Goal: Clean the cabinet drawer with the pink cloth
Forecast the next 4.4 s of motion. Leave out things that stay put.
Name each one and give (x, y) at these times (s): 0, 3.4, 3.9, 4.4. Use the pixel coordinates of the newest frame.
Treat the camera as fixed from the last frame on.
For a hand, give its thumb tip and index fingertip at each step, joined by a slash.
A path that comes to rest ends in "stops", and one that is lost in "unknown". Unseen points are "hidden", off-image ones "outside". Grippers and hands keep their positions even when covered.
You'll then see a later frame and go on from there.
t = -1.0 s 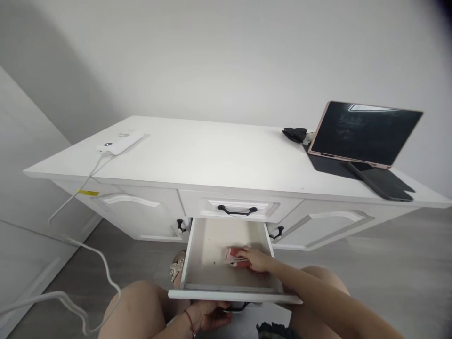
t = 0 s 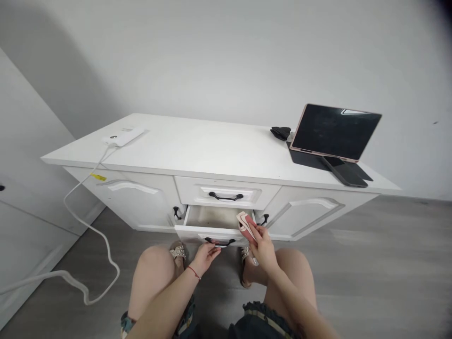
pink patterned cloth: (247, 228) hidden hidden (246, 254)
white drawer with black handle: (218, 236) (221, 220) (222, 214) (225, 214)
left hand: (215, 244)/(213, 242) (219, 227)/(216, 228) (220, 218)/(217, 219) (232, 232)/(236, 234)

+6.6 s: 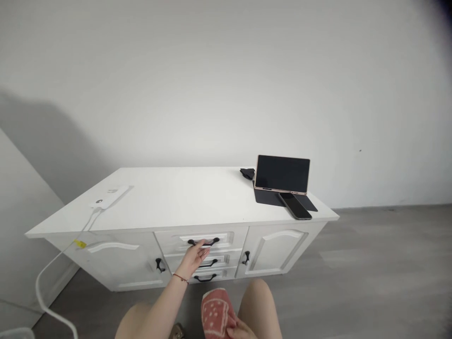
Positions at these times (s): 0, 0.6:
pink patterned cloth: (218, 315) (223, 303)
left hand: (204, 242)/(203, 242) (204, 250)/(203, 252)
right hand: (229, 333)/(216, 314) (232, 297)/(224, 284)

